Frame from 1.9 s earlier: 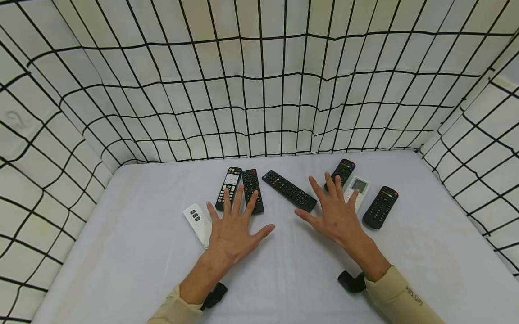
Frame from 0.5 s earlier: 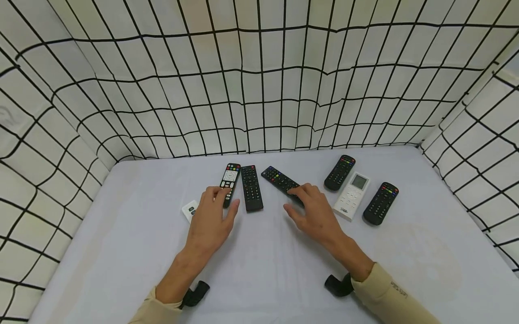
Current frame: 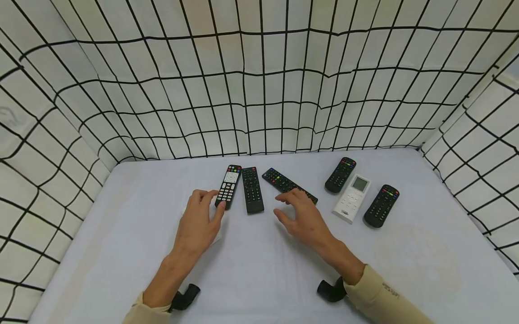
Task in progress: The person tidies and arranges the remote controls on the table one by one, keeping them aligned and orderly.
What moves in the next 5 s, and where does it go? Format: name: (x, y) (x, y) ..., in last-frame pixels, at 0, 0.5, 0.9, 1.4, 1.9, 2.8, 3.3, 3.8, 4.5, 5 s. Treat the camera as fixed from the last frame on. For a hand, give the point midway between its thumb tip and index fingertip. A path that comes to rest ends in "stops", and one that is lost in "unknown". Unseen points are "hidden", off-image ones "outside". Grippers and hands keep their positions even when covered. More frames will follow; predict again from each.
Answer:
white remote with three black buttons: (202, 225) (202, 225) (202, 225) (202, 225) (202, 225) (201, 222) (202, 222) (201, 221) (198, 217) (201, 214)
left hand: (211, 197) (198, 197) (188, 198) (179, 199) (176, 202) (183, 209) (183, 209) (182, 208) (178, 202) (179, 197)
right hand: (266, 206) (253, 210) (244, 216) (233, 221) (224, 227) (212, 235) (209, 234) (206, 233) (199, 233) (196, 228)

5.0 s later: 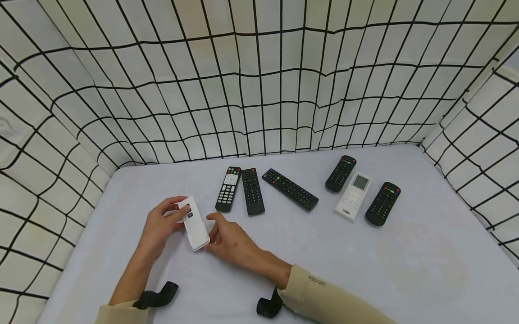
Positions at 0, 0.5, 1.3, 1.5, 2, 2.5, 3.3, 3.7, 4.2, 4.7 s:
white remote with three black buttons: (194, 223) (189, 225) (180, 223) (179, 224) (172, 223) (168, 220) (165, 223) stops
left hand: (179, 201) (175, 204) (169, 205) (168, 206) (165, 206) (161, 208) (158, 211) stops
right hand: (196, 231) (189, 235) (178, 236) (177, 236) (171, 236) stops

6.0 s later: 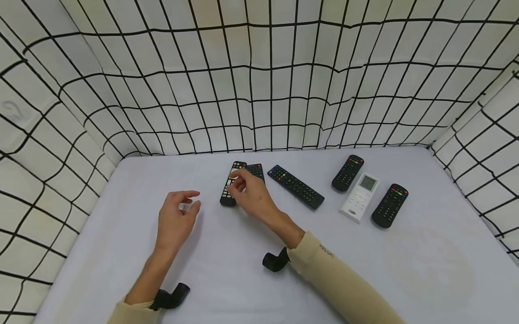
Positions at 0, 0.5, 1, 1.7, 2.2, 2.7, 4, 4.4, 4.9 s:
black remote with white buttons: (232, 184) (232, 184) (232, 184) (232, 184) (234, 184) (233, 185) (231, 186) (228, 187) (223, 192)
left hand: (190, 199) (207, 200) (213, 200) (215, 200) (216, 200) (216, 200) (215, 201) (212, 203) (207, 208)
right hand: (219, 182) (232, 175) (235, 171) (235, 163) (232, 164) (231, 168) (228, 168) (225, 167) (220, 172)

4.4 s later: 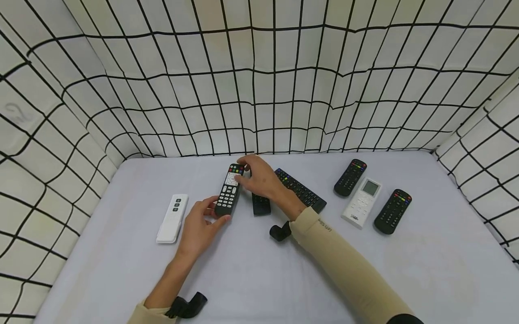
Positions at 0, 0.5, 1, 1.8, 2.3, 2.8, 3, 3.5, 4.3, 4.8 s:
black remote with white buttons: (230, 190) (225, 194) (218, 199) (207, 211) (205, 215) (202, 219) stops
left hand: (214, 206) (208, 211) (202, 217) (194, 228) (191, 234) (188, 236) (188, 236) (187, 235) (186, 232) (208, 226)
right hand: (227, 169) (222, 174) (215, 179) (204, 190) (201, 195) (198, 197) (197, 198) (197, 197) (202, 188) (215, 177)

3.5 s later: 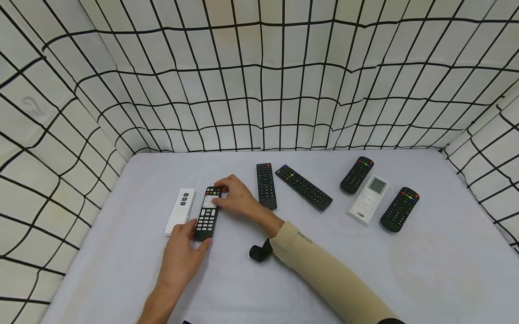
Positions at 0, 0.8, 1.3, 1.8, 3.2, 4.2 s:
left hand: (194, 229) (193, 226) (215, 221) (232, 220) (246, 213) (248, 210)
right hand: (204, 192) (209, 183) (221, 173) (240, 170) (257, 173) (260, 171)

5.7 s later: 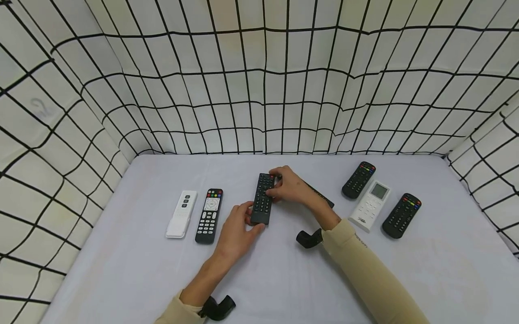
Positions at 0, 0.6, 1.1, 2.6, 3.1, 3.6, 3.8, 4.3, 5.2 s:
rectangular black remote with dark buttons: (263, 199) (259, 202) (253, 206) (239, 213) (239, 215) (240, 215) (240, 215) (240, 215) (241, 205)
left hand: (249, 213) (245, 217) (240, 223) (226, 232) (226, 233) (226, 233) (226, 233) (225, 231) (247, 218)
right hand: (258, 183) (254, 185) (249, 189) (235, 195) (234, 196) (235, 196) (235, 196) (238, 193) (267, 192)

